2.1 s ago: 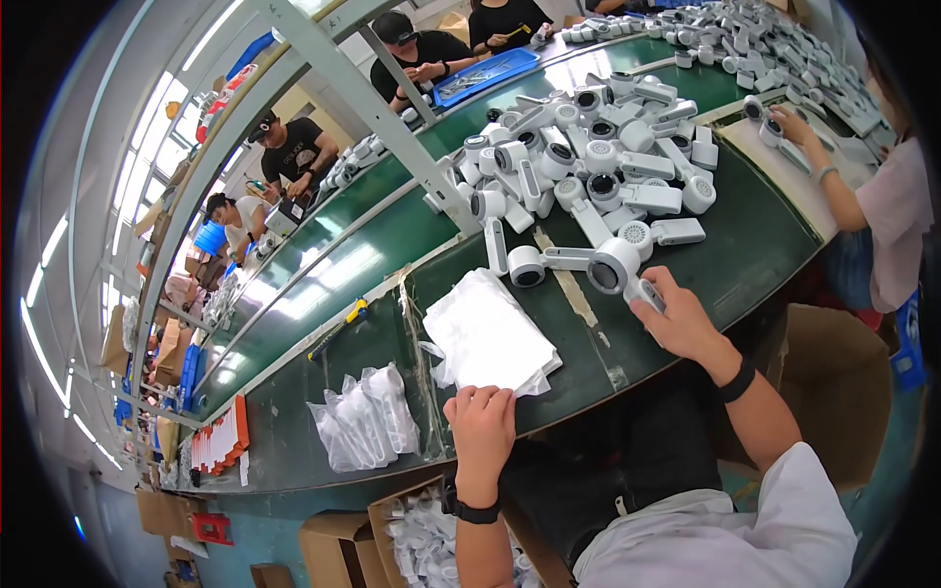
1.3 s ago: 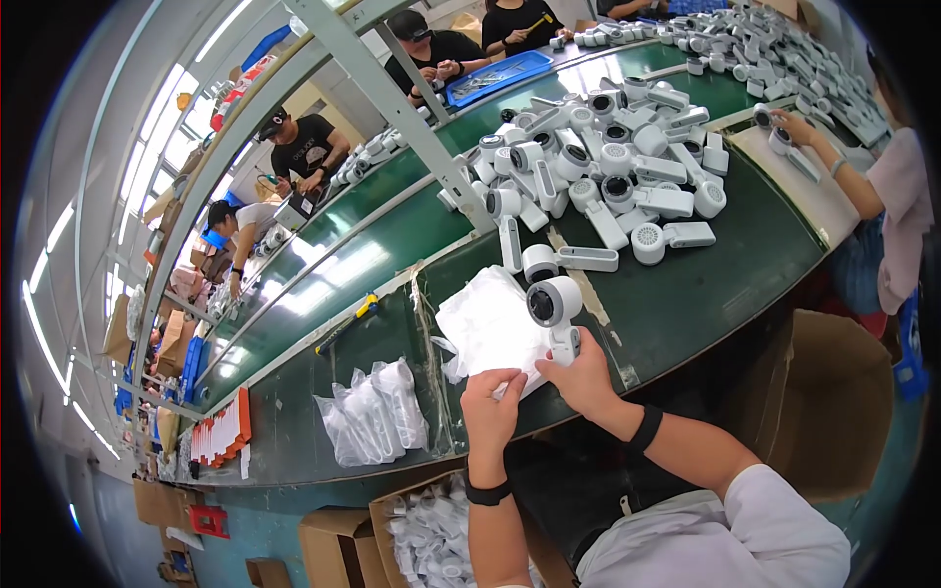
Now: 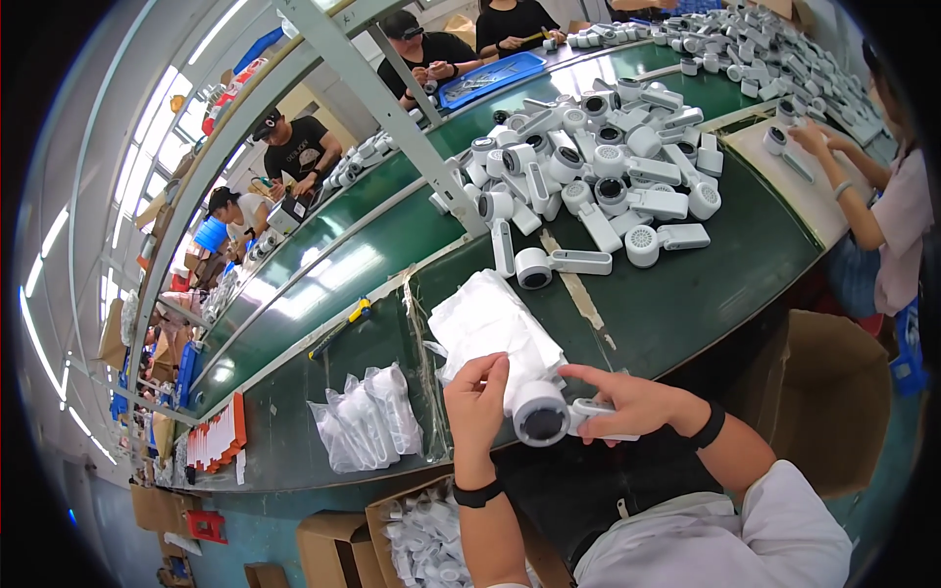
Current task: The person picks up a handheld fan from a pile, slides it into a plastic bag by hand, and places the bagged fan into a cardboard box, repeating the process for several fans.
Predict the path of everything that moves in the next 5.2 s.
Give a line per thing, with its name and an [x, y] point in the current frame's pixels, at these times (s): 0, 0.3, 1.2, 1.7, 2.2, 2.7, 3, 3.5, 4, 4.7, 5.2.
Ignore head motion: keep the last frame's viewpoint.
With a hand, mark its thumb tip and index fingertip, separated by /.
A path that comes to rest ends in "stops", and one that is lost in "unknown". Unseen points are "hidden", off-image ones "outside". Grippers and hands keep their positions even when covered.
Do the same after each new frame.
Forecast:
white handheld fan: [563, 417] [549, 396] [567, 365] [501, 397] [489, 392] [300, 461] [331, 442] [325, 438] [325, 438] [325, 438] hidden
clear plastic bag: [500, 341] [500, 339] [568, 365] [519, 390] [499, 393] [299, 460] [327, 439] [322, 437] [322, 437] [322, 437] hidden
left hand: [502, 361]/[501, 355] [502, 367]/[503, 362] [544, 409]/[534, 388] [520, 426]/[526, 393] [521, 432]/[500, 399] [335, 483]/[308, 479] [350, 463]/[330, 454] [351, 463]/[351, 444] [386, 429]/[347, 423] [386, 427]/[351, 432] [383, 426]/[353, 434]
right hand: [585, 428]/[566, 367] [566, 416]/[544, 370] [570, 380]/[569, 361] [592, 375]/[588, 365] [556, 426]/[562, 396] [593, 392]/[598, 391] stops

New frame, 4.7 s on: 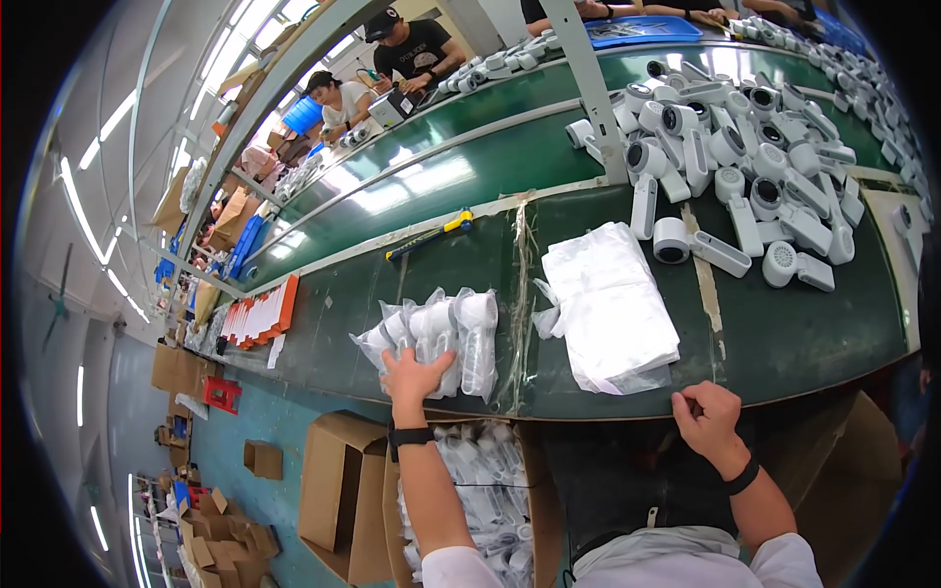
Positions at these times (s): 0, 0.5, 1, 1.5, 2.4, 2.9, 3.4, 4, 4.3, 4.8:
bunch of bagged fans: [415, 341] [414, 336] [413, 339] [384, 362] [427, 564] [417, 573] [416, 568] stops
bagged white fan: [478, 341] [478, 341] [478, 341] [478, 341] [478, 341] [478, 341] [478, 341] [478, 341] [479, 336] [397, 494]
left hand: [450, 356]/[409, 350] [448, 354]/[409, 353] [440, 354]/[411, 348] [405, 383]/[375, 381] [446, 562]/[442, 579] [427, 571]/[426, 583] [411, 578]/[410, 583] [416, 440]/[399, 424] [488, 372]/[460, 357] [416, 523]/[408, 521]
right hand: [678, 394]/[686, 399] [679, 394]/[687, 399] [683, 389]/[689, 395] [687, 388]/[693, 394] [712, 366]/[715, 370] [732, 346]/[736, 347] [722, 354]/[726, 354] [685, 390]/[689, 393] stops

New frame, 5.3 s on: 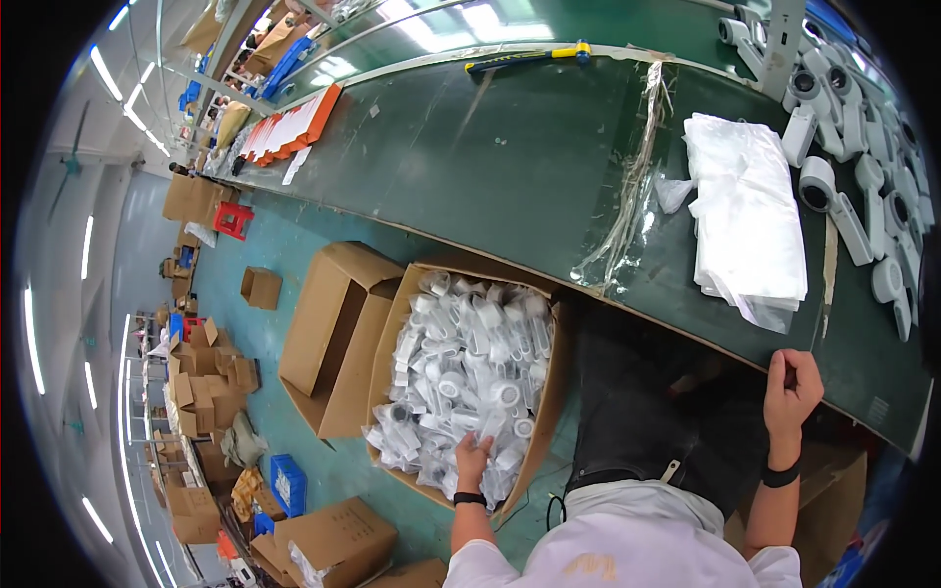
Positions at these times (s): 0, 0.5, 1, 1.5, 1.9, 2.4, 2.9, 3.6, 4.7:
bagged white fan: [496, 416] [487, 380] hidden hidden hidden hidden hidden hidden hidden
white handheld fan: [834, 207] [834, 207] [834, 207] [823, 202] [863, 228] [825, 309] [840, 321] [789, 406] [821, 361]
clear plastic bag: hidden hidden [748, 214] [748, 214] [751, 215] [757, 267] [762, 312] [816, 312] [819, 345]
left hand: [490, 436]/[480, 430] [490, 402]/[475, 399] [578, 288]/[579, 276] [715, 304]/[744, 280] [738, 292]/[739, 284] [768, 335]/[765, 321] [741, 291]/[742, 284] [779, 343]/[781, 334] [779, 423]/[789, 415]
right hand: [780, 353]/[782, 357] [780, 351]/[781, 359] [797, 362]/[801, 358] [832, 233]/[841, 209] [852, 272]/[858, 256] [786, 340]/[796, 309] [795, 337]/[808, 322] [779, 427]/[779, 365] [801, 371]/[801, 337]

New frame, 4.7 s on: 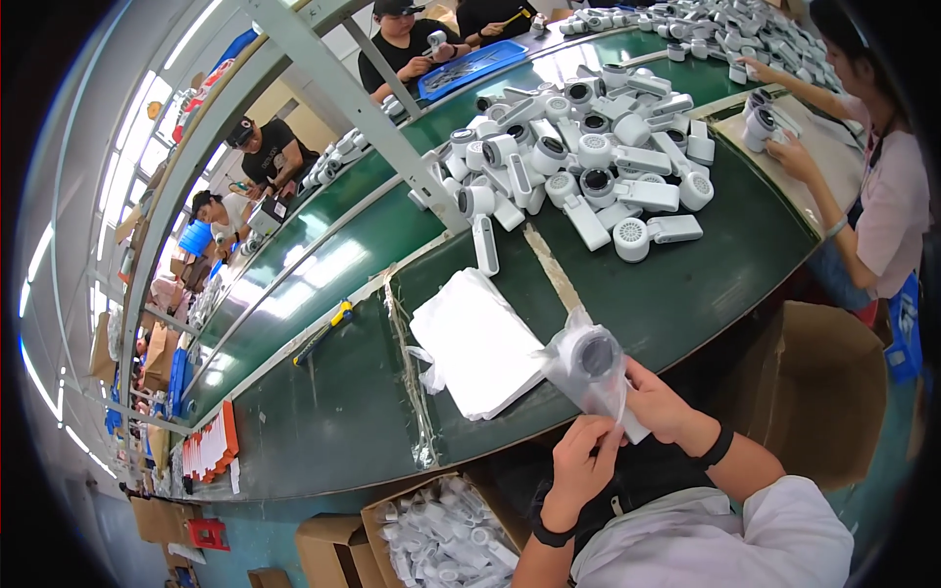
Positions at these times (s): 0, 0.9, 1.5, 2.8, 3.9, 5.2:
white handheld fan: [601, 373] [491, 408] [353, 412] [351, 419] stops
clear plastic bag: [587, 369] [502, 407] [353, 410] [350, 421] stops
white handheld fan: [654, 234] [654, 234] [654, 234] [643, 298] [564, 424] [556, 395]
left hand: [620, 430]/[618, 422] [532, 446]/[528, 412] [371, 437]/[351, 439] [509, 382]/[506, 385] [492, 368]/[487, 361] [504, 366]/[508, 360]
right hand: [606, 387]/[595, 362] [591, 407]/[579, 397] [586, 374]/[586, 369] [644, 303]/[639, 308] [575, 432]/[557, 392] [567, 403]/[540, 370]

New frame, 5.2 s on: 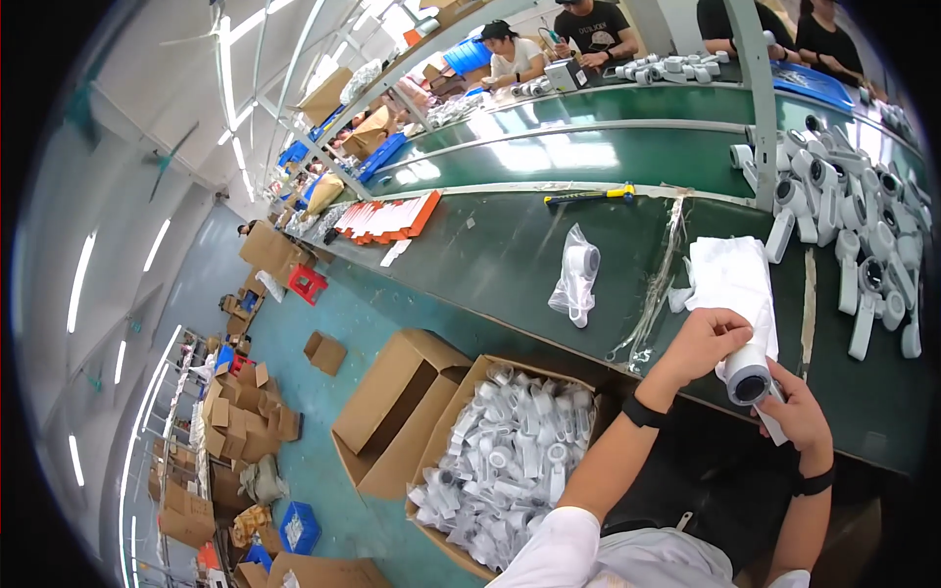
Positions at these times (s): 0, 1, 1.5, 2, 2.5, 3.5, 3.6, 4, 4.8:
white handheld fan: [753, 388] [749, 376] [759, 368] [759, 378] [756, 381] [750, 364] [746, 364] [677, 329] [629, 284]
clear plastic bag: [734, 304] [743, 304] [756, 303] [757, 336] [756, 343] [747, 368] [743, 367] [691, 339] [629, 283]
left hand: [746, 333]/[747, 331] [729, 336]/[729, 333] [752, 369]/[756, 361] [739, 364]/[739, 359] [733, 351]/[731, 346] [725, 388]/[731, 369] [728, 401]/[735, 383] [684, 376]/[681, 351] [604, 322]/[575, 303]
right hand: [757, 401]/[755, 361] [748, 394]/[749, 351] [753, 385]/[762, 349] [752, 379]/[756, 347] [748, 384]/[760, 355] [751, 373]/[747, 361] [754, 370]/[753, 357] [742, 396]/[745, 386] [807, 370]/[816, 362]

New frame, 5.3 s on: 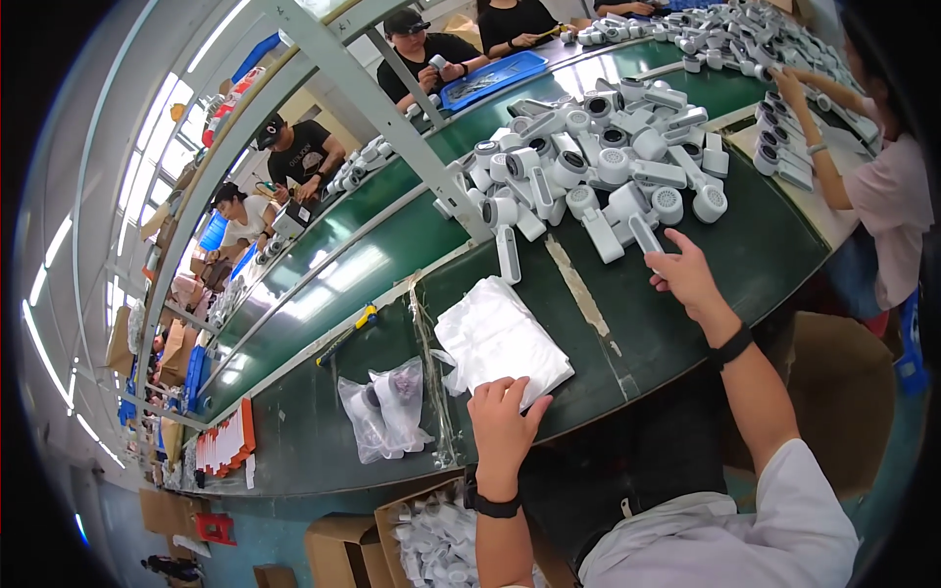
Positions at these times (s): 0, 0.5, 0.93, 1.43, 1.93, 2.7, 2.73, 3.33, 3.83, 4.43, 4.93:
white handheld fan: [637, 220] [623, 340] [573, 425] [561, 413] [568, 394] [568, 372] [566, 374] [477, 412] [333, 458] [361, 421] [361, 421]
clear plastic bag: [501, 341] [503, 343] [505, 345] [508, 346] [518, 354] [569, 375] [567, 377] [489, 406] [333, 458] [359, 421] [359, 421]
left hand: [547, 401]/[526, 378] [518, 374]/[513, 370] [522, 370]/[516, 364] [524, 386]/[522, 383] [536, 394]/[531, 387] [563, 421]/[548, 401] [554, 418]/[537, 395] [520, 436]/[513, 413] [360, 475]/[347, 472] [421, 429]/[404, 420] [534, 388]/[507, 377]
right hand: [650, 262]/[664, 234] [637, 384]/[615, 367] [608, 447]/[579, 384] [596, 433]/[558, 382] [590, 423]/[569, 372] [575, 394]/[569, 371] [573, 395]/[568, 374] [591, 407]/[587, 406] [589, 390]/[589, 385] [625, 266]/[636, 242] [618, 241]/[628, 222]

